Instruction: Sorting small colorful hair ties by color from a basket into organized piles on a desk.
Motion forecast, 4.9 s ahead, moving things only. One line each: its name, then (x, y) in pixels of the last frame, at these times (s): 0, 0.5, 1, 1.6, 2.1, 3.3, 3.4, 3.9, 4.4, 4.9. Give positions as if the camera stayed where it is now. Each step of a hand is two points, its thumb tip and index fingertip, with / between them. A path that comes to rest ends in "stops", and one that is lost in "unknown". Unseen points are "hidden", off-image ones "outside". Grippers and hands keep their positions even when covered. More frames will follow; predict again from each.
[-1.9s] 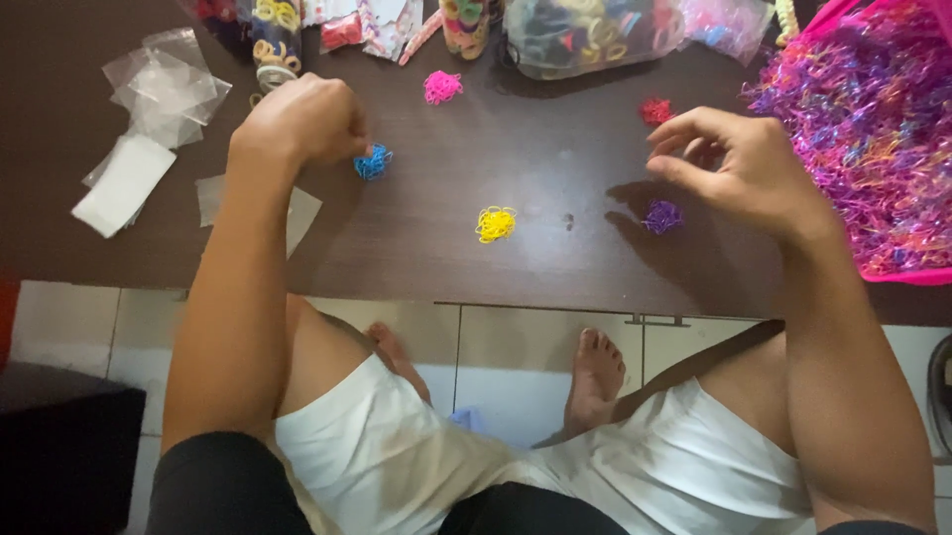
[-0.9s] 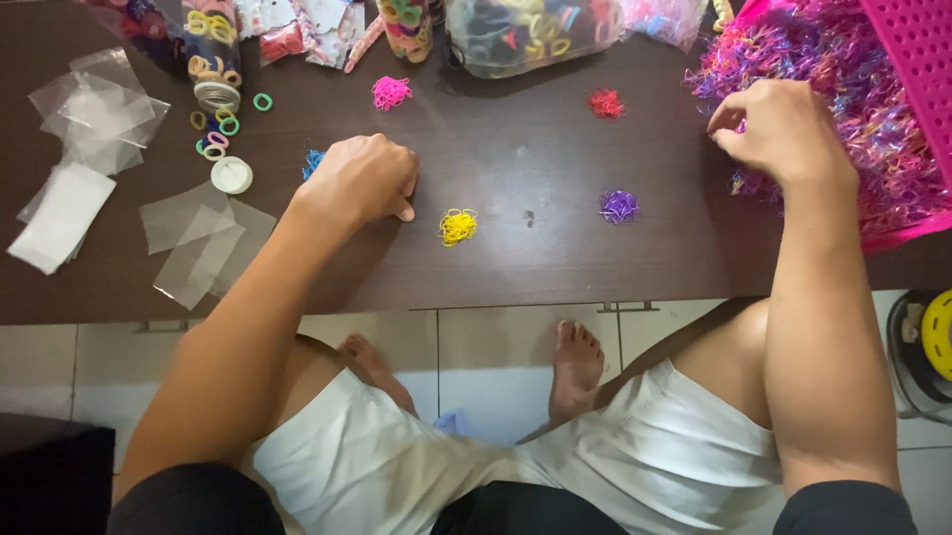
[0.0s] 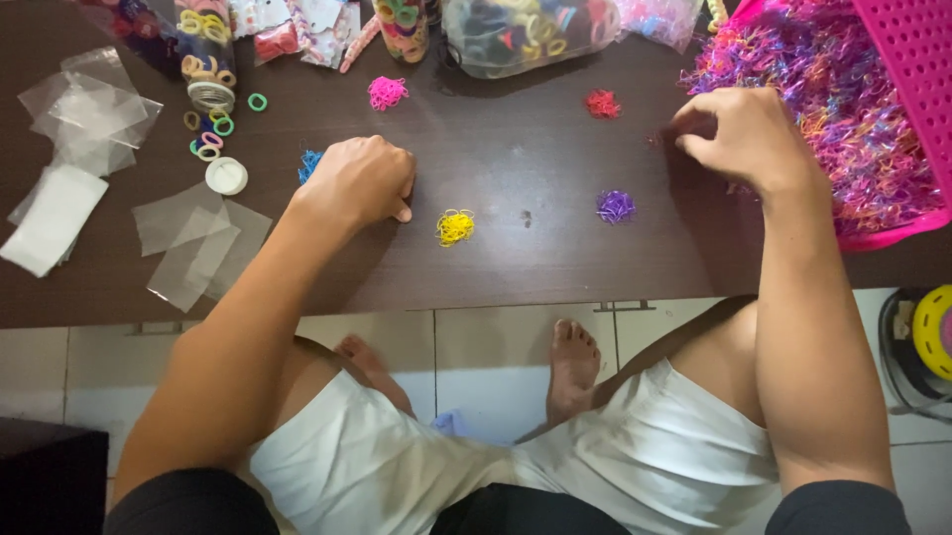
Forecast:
small red hair tie: (652, 141) (652, 141) (652, 141) (652, 141) (652, 141) (652, 141) (652, 141) (652, 141) (652, 148) (608, 115)
small pink hair tie: hidden hidden hidden (726, 120) (559, 196) (382, 89) hidden hidden hidden hidden
left hand: (396, 216)/(395, 201) (396, 217)/(393, 199) (396, 216)/(390, 198) (396, 217)/(392, 201) (538, 218)/(537, 176) (365, 84)/(370, 72) (412, 120)/(406, 106) (457, 216)/(435, 194) stops
right hand: (694, 141)/(680, 116) (753, 111)/(739, 98) (726, 143)/(730, 134) (738, 116)/(740, 113) (573, 190)/(570, 187) (680, 110)/(674, 96) (725, 95)/(712, 85) (681, 147)/(674, 120) (668, 139)/(670, 134) (614, 109)/(623, 106)

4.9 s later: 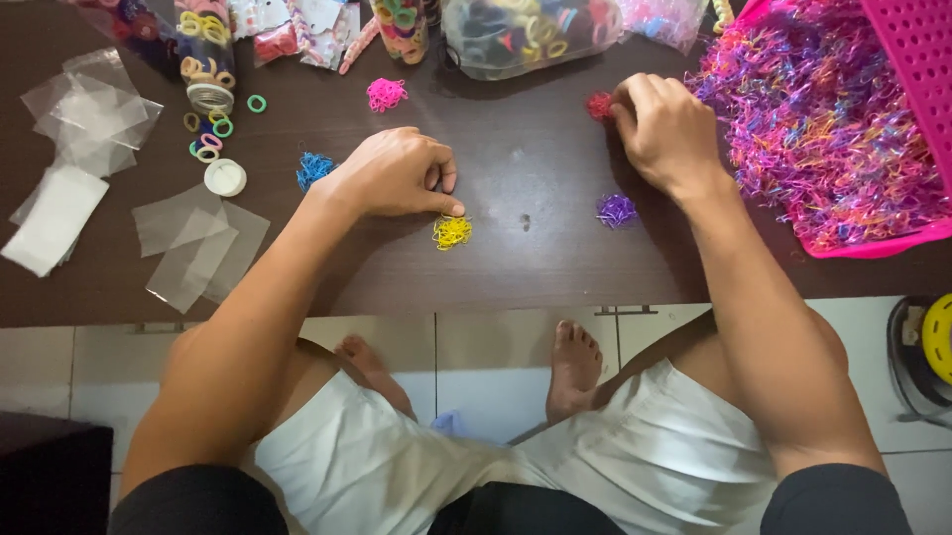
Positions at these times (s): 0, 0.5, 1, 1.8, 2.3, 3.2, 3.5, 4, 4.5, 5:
right hand: (618, 102)/(626, 100) (651, 155)/(655, 130) (711, 143)/(710, 137) (707, 110)/(718, 108) (668, 168)/(649, 160) (760, 110)/(743, 110) (762, 132)/(752, 128) (742, 180)/(757, 176) (739, 190)/(741, 185) (726, 145)/(726, 145)

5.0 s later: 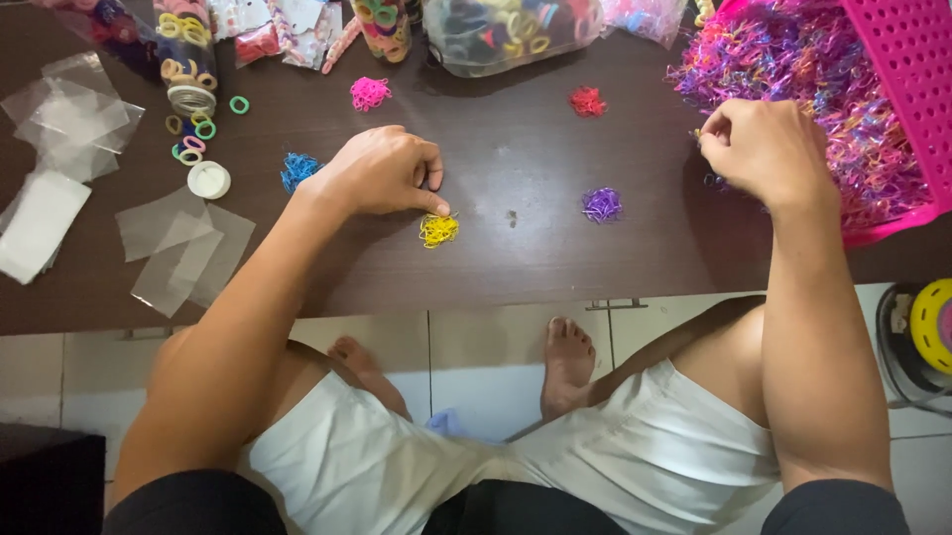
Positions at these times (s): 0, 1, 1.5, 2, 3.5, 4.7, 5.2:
left hand: (441, 212)/(422, 189) (441, 214)/(423, 189) (516, 205)/(529, 186) outside unknown
right hand: (715, 140)/(715, 140) (708, 142)/(705, 131) (709, 141)/(706, 128) (736, 138)/(730, 129) (705, 157)/(698, 146) stops

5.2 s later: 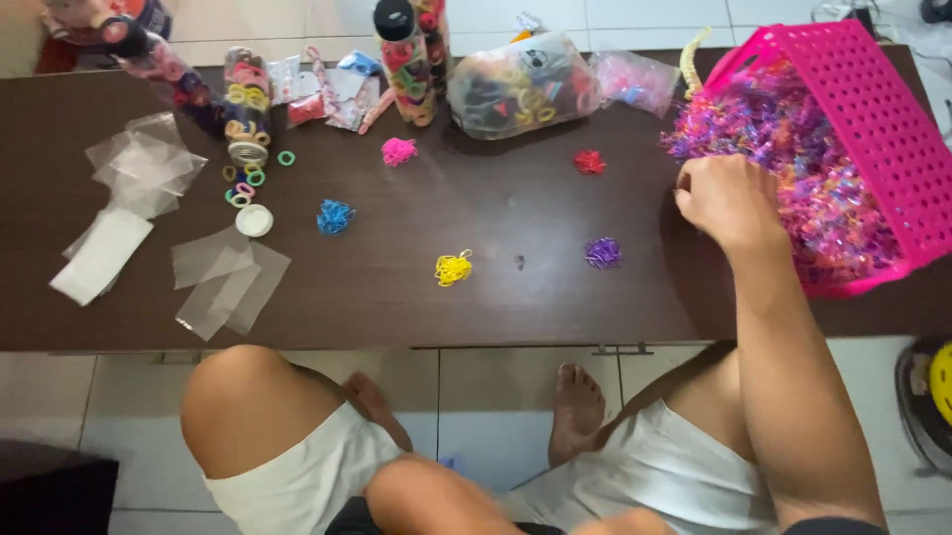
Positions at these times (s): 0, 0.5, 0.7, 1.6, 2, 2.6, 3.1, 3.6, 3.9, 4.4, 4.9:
small yellow hair tie: hidden hidden hidden hidden (679, 189) (679, 189) (548, 235) (507, 264) (475, 241) (449, 245) hidden
right hand: (692, 194)/(689, 194) (684, 206)/(681, 199) (688, 205)/(675, 190) (704, 170)/(704, 163) (706, 192)/(693, 175) (700, 191)/(689, 176) (566, 233)/(559, 223) (520, 274)/(515, 255) (564, 227)/(563, 216) (721, 215)/(710, 199) (713, 236)/(711, 226)

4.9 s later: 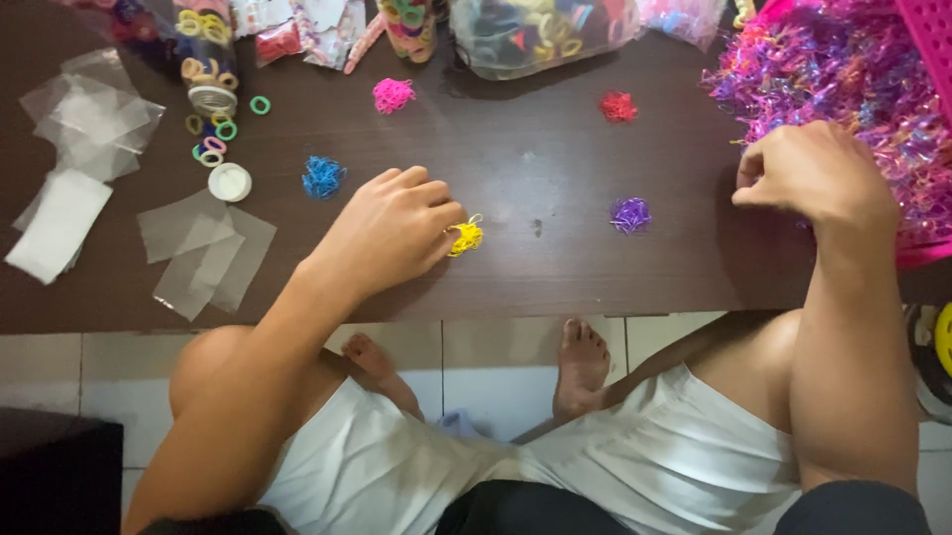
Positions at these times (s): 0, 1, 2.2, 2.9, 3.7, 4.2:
small blue hair tie: (735, 201) (599, 200) (319, 163) hidden hidden hidden
left hand: (447, 233)/(450, 223) (502, 235)/(510, 214) (305, 165)/(302, 167) (339, 197)/(322, 152) (338, 173)/(317, 158) (418, 224)/(396, 215)
right hand: (756, 199)/(753, 187) (614, 202)/(612, 193) (580, 219)/(581, 207) (581, 218)/(582, 208) (778, 122)/(768, 115) (760, 116)/(755, 109)

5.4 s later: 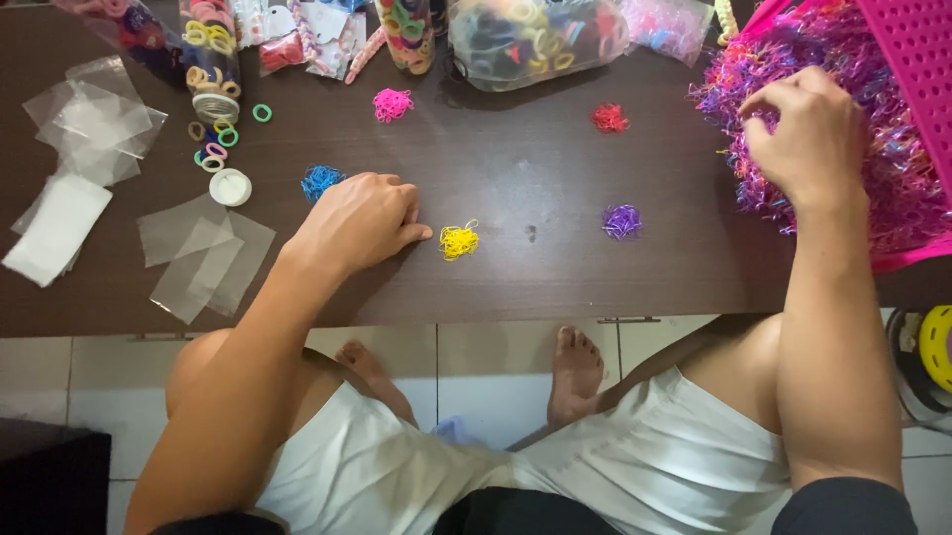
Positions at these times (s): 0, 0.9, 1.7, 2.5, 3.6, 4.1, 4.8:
small pink hair tie: hidden (733, 122) (541, 223) (384, 104) hidden hidden hidden
left hand: (422, 231)/(402, 221) (424, 231)/(401, 219) (543, 226)/(538, 221) (376, 102)/(370, 108) (456, 179)/(452, 172) stops
right hand: (758, 119)/(750, 117) (746, 116)/(748, 113) (554, 215)/(547, 215) (745, 95)/(742, 94) (766, 136)/(749, 128) (757, 142)/(746, 137) (740, 122)/(738, 120)

